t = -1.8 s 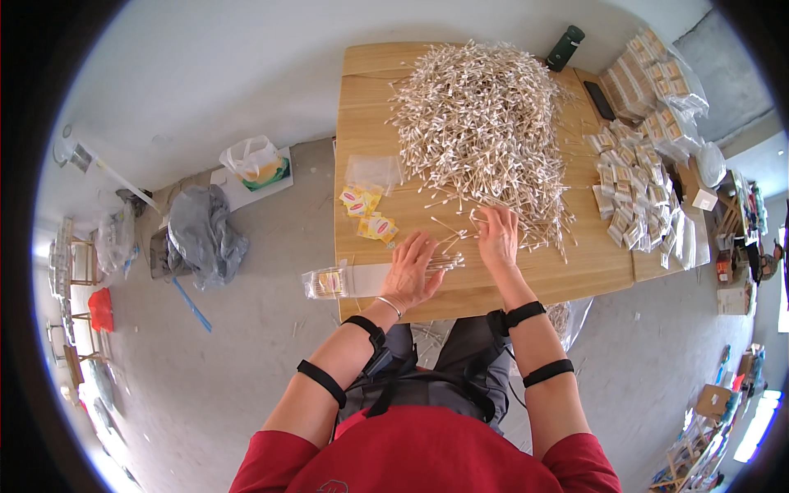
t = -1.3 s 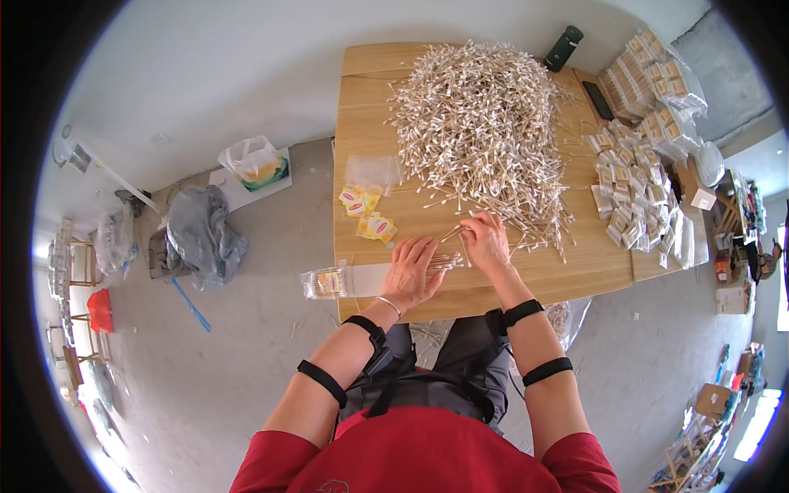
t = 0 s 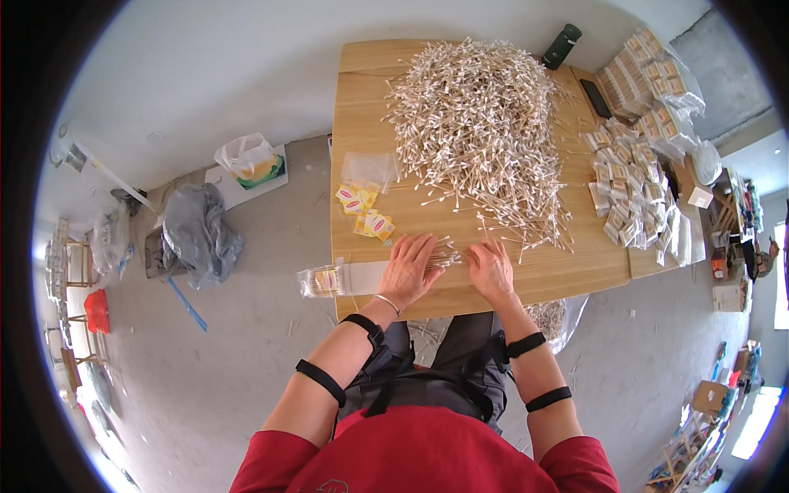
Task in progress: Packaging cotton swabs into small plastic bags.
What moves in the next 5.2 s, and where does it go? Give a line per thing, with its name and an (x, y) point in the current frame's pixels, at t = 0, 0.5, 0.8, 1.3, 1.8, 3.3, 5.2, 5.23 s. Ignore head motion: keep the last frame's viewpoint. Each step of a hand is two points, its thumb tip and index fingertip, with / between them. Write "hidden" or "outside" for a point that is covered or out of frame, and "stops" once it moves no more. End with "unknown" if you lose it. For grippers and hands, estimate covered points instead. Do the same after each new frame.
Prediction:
small bunch of cotton swabs: (440, 254) (442, 256) (426, 258) (423, 268) (424, 264) (432, 257) (422, 266) (422, 265)
left hand: (440, 267)/(432, 241) (440, 272)/(441, 250) (418, 254)/(414, 228) (403, 244)/(404, 222) (412, 256)/(412, 248) (407, 247)/(405, 244) (408, 290)/(402, 259) (408, 290)/(402, 259)
right hand: (470, 257)/(471, 250) (471, 236)/(466, 231) (436, 257)/(440, 234) (417, 288)/(437, 248) (422, 288)/(437, 247) (471, 259)/(472, 258) (433, 277)/(433, 275) (434, 276)/(433, 273)

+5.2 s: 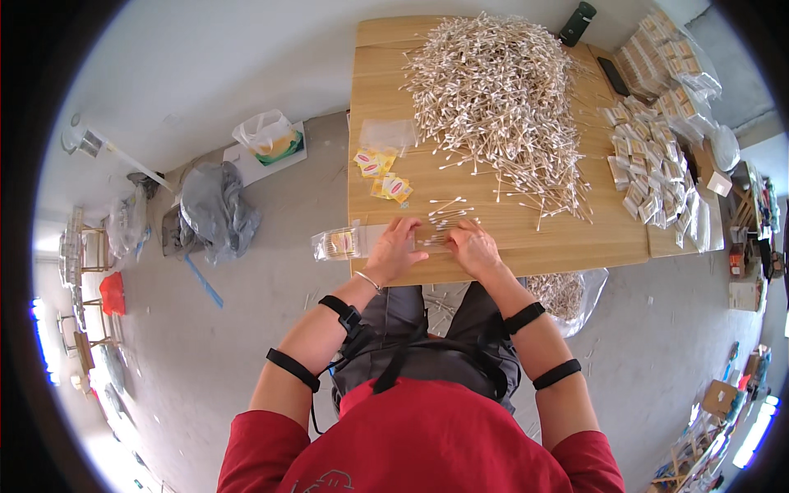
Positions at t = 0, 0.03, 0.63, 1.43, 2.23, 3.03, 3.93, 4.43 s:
small bunch of cotton swabs: (438, 230) (437, 230) (442, 223) (452, 214) stops
left hand: (423, 256)/(418, 225) (424, 256)/(418, 225) (427, 247)/(422, 232) (424, 245)/(424, 240) (431, 239)/(431, 234) (429, 251)/(427, 251) (427, 255)/(422, 252) (424, 259)/(421, 255)
right hand: (449, 244)/(449, 242) (450, 243)/(450, 241) (453, 233)/(455, 230) (450, 249)/(450, 245) (444, 246)/(443, 245) (438, 261)/(437, 267) (439, 252)/(438, 263) (444, 253)/(444, 257)

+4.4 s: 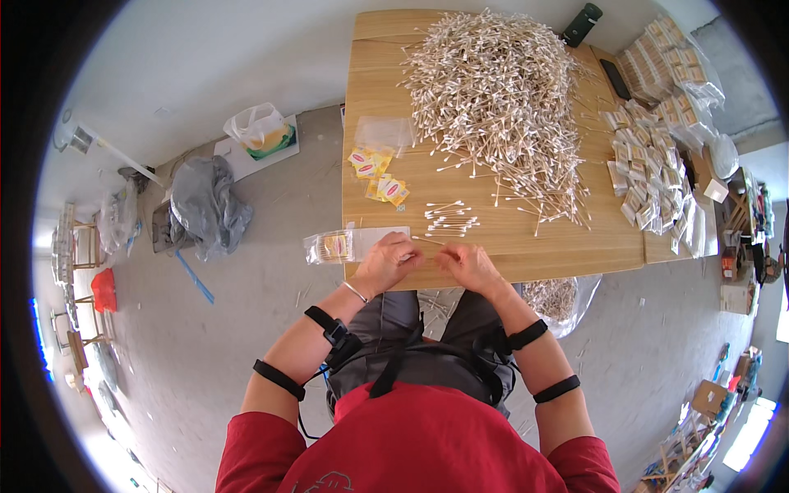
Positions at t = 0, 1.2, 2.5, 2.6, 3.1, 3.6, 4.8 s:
small bunch of cotton swabs: (450, 218) (448, 225) (442, 228) (444, 226) (439, 228) (436, 228) (443, 231)
left hand: (422, 262)/(418, 258) (434, 211)/(435, 207) (423, 235)/(423, 210) (422, 234)/(423, 208) (415, 227)/(415, 203) (413, 217)/(414, 201) (443, 182)/(441, 186)
right hand: (441, 257)/(442, 260) (481, 231)/(477, 222) (490, 229)/(484, 221) (484, 230)/(479, 222) (457, 207)/(453, 202) (455, 212)/(455, 207) (454, 203)/(455, 199)

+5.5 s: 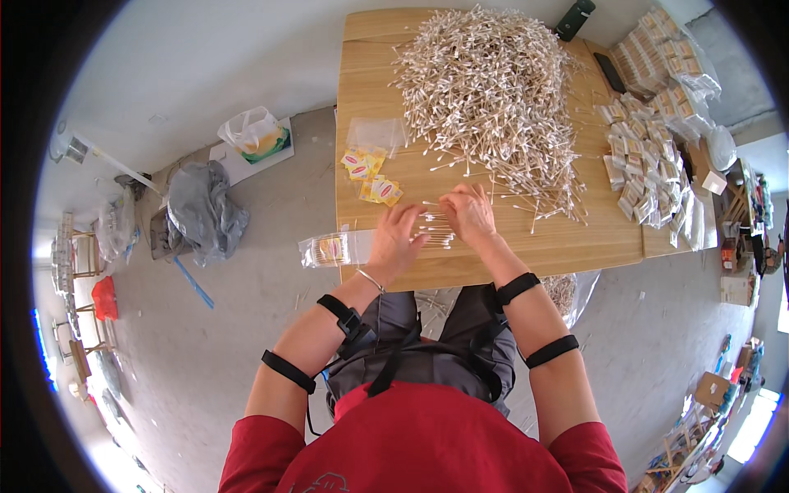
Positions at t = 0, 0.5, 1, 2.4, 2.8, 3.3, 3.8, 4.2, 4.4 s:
left hand: (426, 236)/(420, 207) (437, 254)/(424, 207) (435, 253)/(422, 202) (419, 226)/(413, 203) (398, 217)/(399, 195) (400, 215)/(400, 195) (409, 215)/(408, 196) (395, 212)/(399, 194) (394, 211)/(400, 193)
right hand: (447, 205)/(443, 201) (464, 226)/(462, 220) (455, 229)/(452, 223) (443, 229)/(464, 191) (418, 246)/(434, 206) (423, 242)/(440, 204) (446, 216)/(453, 191) (424, 230)/(432, 201) (412, 252)/(421, 217)

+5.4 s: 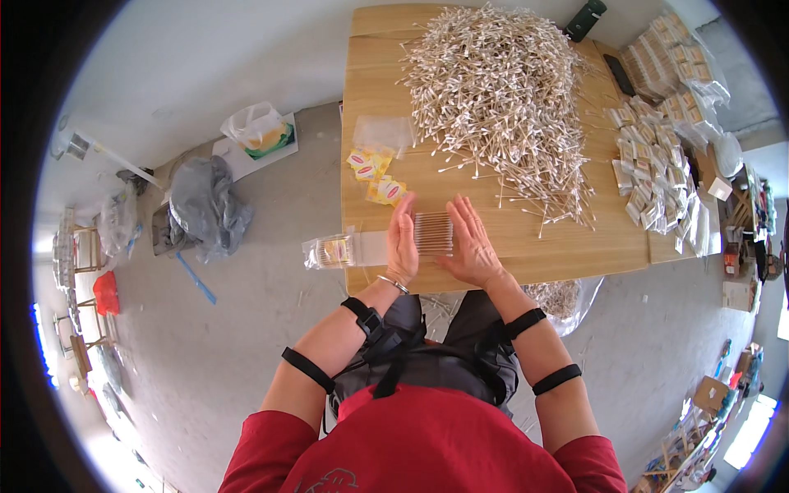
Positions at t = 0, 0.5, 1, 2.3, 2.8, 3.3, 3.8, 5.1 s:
left hand: (402, 213)/(409, 194) (401, 213)/(407, 193) (407, 212)/(410, 192) (440, 279)/(429, 239) (444, 272)/(426, 235) (447, 267)/(426, 226) (448, 260)/(426, 222) (442, 244)/(425, 216)
right hand: (444, 248)/(454, 200) (450, 229)/(456, 196) (437, 243)/(451, 208) (425, 255)/(446, 206) (429, 252)/(445, 207) (427, 255)/(445, 206) (435, 255)/(446, 207) (427, 255)/(448, 207)

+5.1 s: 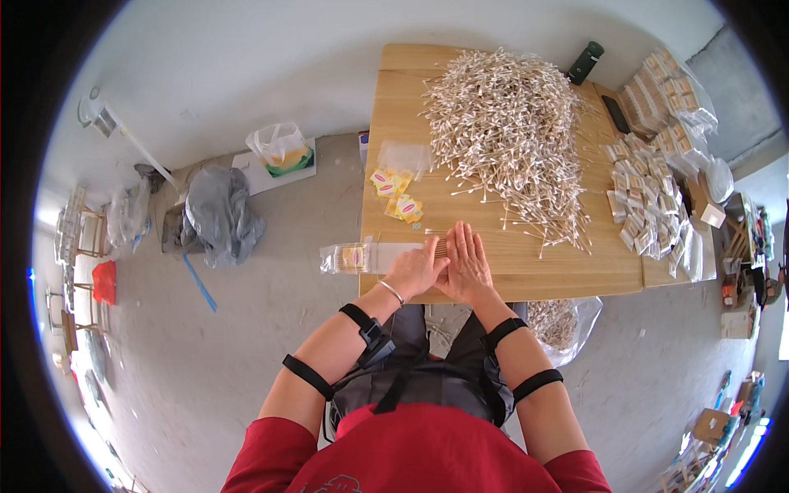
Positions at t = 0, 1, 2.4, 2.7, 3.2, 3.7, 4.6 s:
small bunch of cotton swabs: (441, 248) (427, 260) (397, 258) (401, 255) stops
left hand: (448, 262)/(433, 237) (411, 239)/(418, 224) (377, 239)/(388, 224) (398, 287)/(395, 264) (409, 296)/(400, 265) (415, 295)/(399, 259) (422, 290)/(399, 251)
right hand: (433, 273)/(454, 229) (418, 280)/(442, 243) (390, 275)/(412, 238) (390, 282)/(416, 237) (401, 278)/(417, 237) unknown

